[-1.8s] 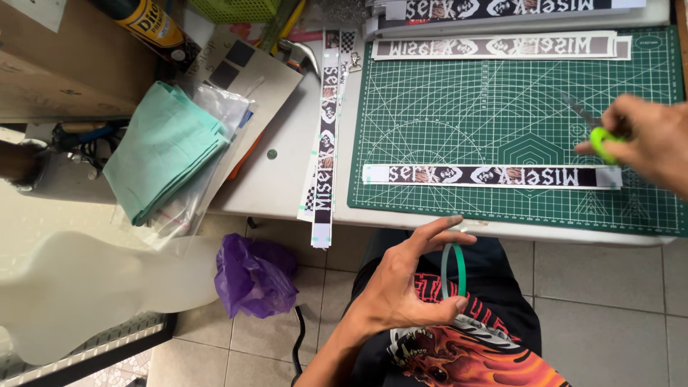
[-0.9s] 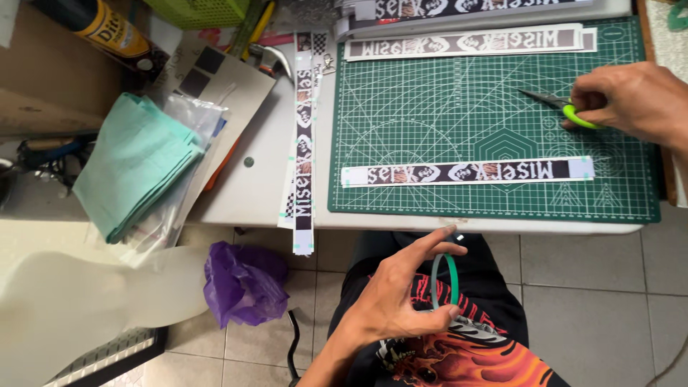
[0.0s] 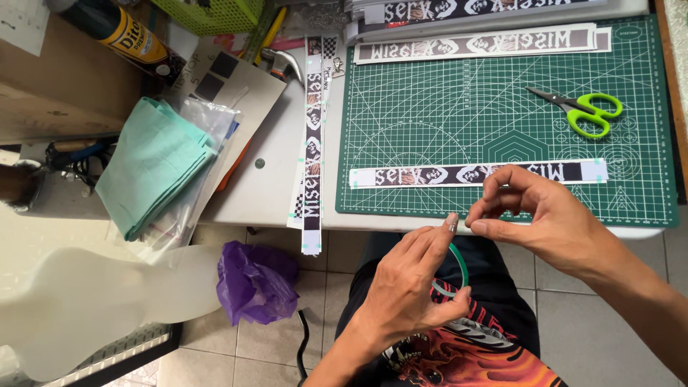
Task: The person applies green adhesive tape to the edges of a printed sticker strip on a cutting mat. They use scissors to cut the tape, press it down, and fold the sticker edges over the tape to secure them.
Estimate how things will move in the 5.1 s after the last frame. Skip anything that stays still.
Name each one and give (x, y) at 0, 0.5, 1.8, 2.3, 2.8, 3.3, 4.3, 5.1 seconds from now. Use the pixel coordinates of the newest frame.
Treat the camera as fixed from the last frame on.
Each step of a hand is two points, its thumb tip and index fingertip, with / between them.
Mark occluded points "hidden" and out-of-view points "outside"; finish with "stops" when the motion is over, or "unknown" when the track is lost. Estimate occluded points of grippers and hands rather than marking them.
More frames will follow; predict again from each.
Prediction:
green tape roll: (446, 271) (473, 243) (465, 78) stops
left hand: (465, 289)/(453, 210) (536, 223)/(546, 135) (550, 100)/(547, 66) (526, 80)/(526, 49) (515, 82)/(516, 53) (520, 82)/(524, 50) (543, 74)/(550, 38) (544, 70)/(553, 26)
right hand: (480, 226)/(486, 205) (559, 159)/(567, 140) (548, 53)/(541, 46) (518, 38)/(513, 35) (505, 46)/(502, 43) (503, 43)/(498, 42) (517, 29)/(514, 31) (527, 22)/(524, 14)

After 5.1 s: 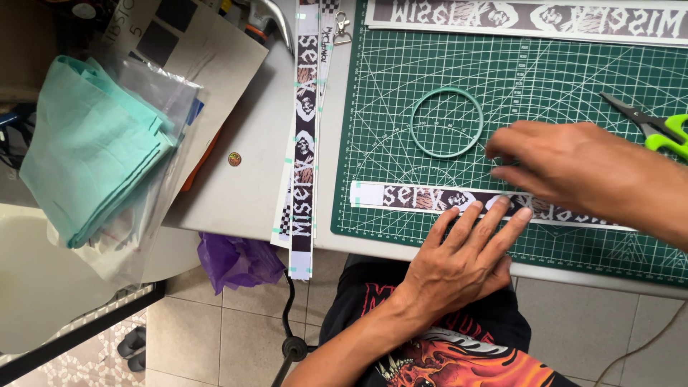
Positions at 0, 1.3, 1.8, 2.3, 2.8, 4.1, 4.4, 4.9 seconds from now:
left hand: (502, 252)/(522, 212) outside outside outside outside outside/(588, 376) outside/(580, 365) outside/(568, 349)
right hand: (492, 184)/(494, 158) outside outside outside outside outside/(631, 353) outside/(611, 326) (592, 352)/(599, 300)

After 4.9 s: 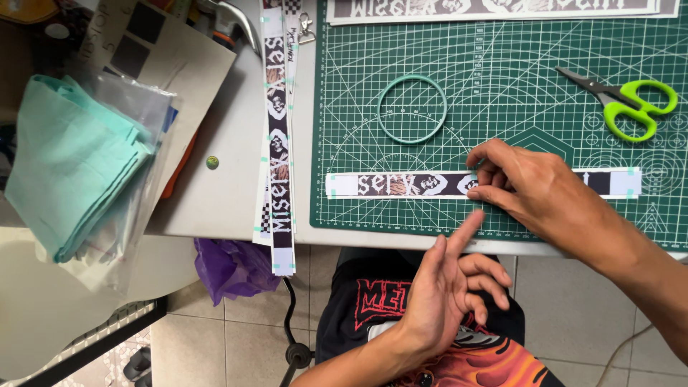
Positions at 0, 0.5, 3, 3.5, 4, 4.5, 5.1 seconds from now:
green tape roll: (412, 109) (412, 109) (412, 109) (443, 57) (476, 160) (488, 173) (490, 180)
left hand: (439, 234)/(479, 218) (480, 246)/(507, 240) (515, 68)/(502, 9) (585, 78)/(602, 35) outside outside outside/(598, 384)
right hand: (472, 194)/(475, 165) (471, 164)/(474, 135) unknown

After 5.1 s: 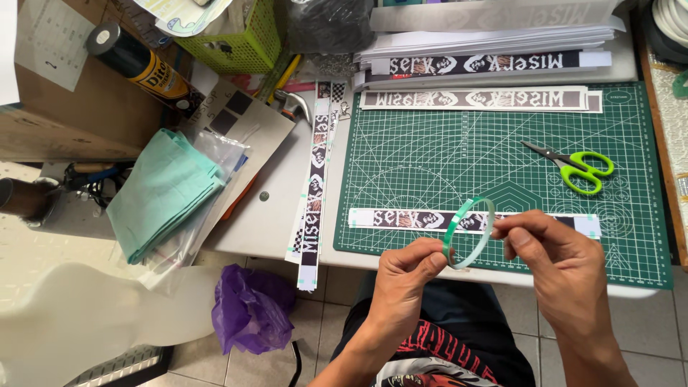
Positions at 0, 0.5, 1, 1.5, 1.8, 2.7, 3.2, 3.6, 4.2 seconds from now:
green-handled scissors: (572, 166) (572, 166) (572, 166) (572, 166) (572, 166) (572, 166) (572, 166) (572, 166) (562, 231)
green tape roll: (470, 232) (451, 228) (444, 242) (451, 301) (442, 312) (416, 349) (423, 358) (405, 362) (363, 348)
left hand: (446, 261)/(453, 252) (450, 267)/(460, 255) (449, 281)/(454, 273) (471, 321)/(447, 268) (454, 345)/(435, 284) (432, 375)/(434, 294) (434, 384)/(447, 307) (417, 383)/(438, 309) (369, 359)/(394, 283)
right hand: (511, 233)/(498, 223) (486, 247)/(489, 215) (481, 249)/(485, 237) (473, 275)/(481, 274) (467, 278)/(475, 277) (444, 306)/(444, 294) (456, 319)/(448, 304) (521, 223)/(517, 210) (524, 249)/(501, 216)

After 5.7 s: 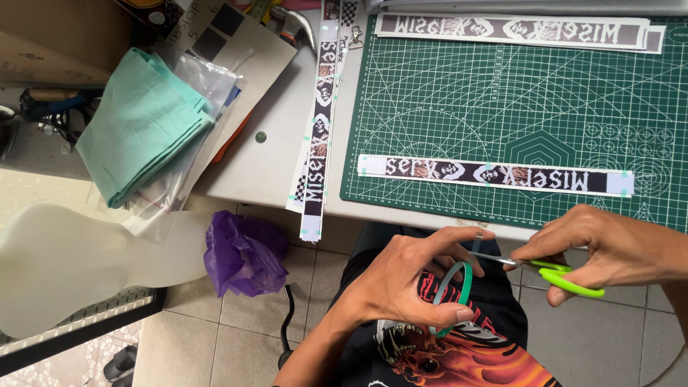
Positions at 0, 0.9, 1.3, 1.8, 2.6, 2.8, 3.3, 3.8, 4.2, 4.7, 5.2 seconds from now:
green-handled scissors: (543, 270) (518, 239) (514, 239) (521, 236) (516, 234) (524, 229) (543, 274) (543, 274) (542, 273) (600, 199) (616, 96)
green tape roll: (451, 298) (456, 260) (458, 261) (463, 273) (466, 287) (463, 289) (457, 282) (460, 286) (460, 286) (459, 271) (457, 281)
left hand: (467, 319)/(483, 232) (481, 295)/(472, 197) (483, 295)/(472, 198) (486, 309)/(476, 228) (486, 323)/(482, 240) (479, 323)/(478, 239) (467, 317)/(469, 232) (473, 319)/(473, 234) (474, 319)/(474, 236) (474, 306)/(471, 217) (479, 310)/(485, 210)
right hand: (551, 304)/(510, 262) (490, 258)/(493, 222) (487, 253)/(488, 217) (494, 246)/(497, 214) (494, 252)/(490, 220) (504, 257)/(492, 225) (548, 318)/(507, 275) (552, 321)/(510, 280) (549, 315)/(506, 276) (579, 213)/(562, 182) (629, 102)/(637, 90)

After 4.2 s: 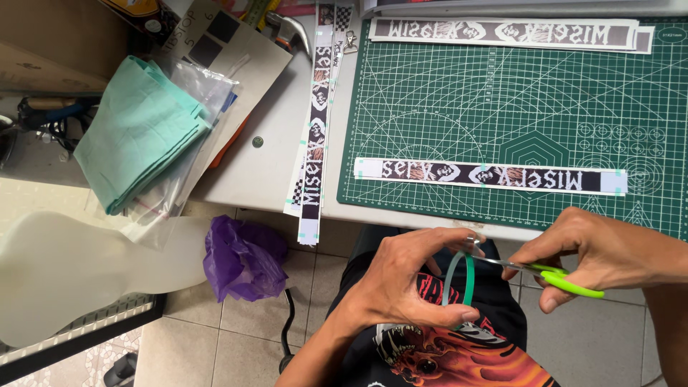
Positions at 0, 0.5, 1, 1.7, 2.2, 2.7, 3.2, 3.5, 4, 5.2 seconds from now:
green-handled scissors: (540, 272) (595, 198) (608, 97) stops
green tape roll: (458, 286) (456, 272) (454, 282) (463, 283) (453, 228) (427, 170) (404, 120) stops
left hand: (470, 318)/(469, 236) (470, 305)/(466, 217) (475, 308)/(479, 210) (497, 312)/(496, 219) (486, 220)/(518, 157) (476, 112)/(493, 27) (565, 125)/(599, 71) (546, 123)/(590, 67) (558, 111)/(577, 63) (561, 146)/(579, 95)
right hand: (545, 313)/(503, 276) (573, 212)/(556, 182) (619, 103)/(627, 91) (514, 238)/(523, 221) (603, 240)/(619, 225) (634, 219)/(629, 205) (616, 186)/(612, 177) (612, 177)/(610, 170) (602, 169)/(598, 164) (599, 215)/(587, 209)

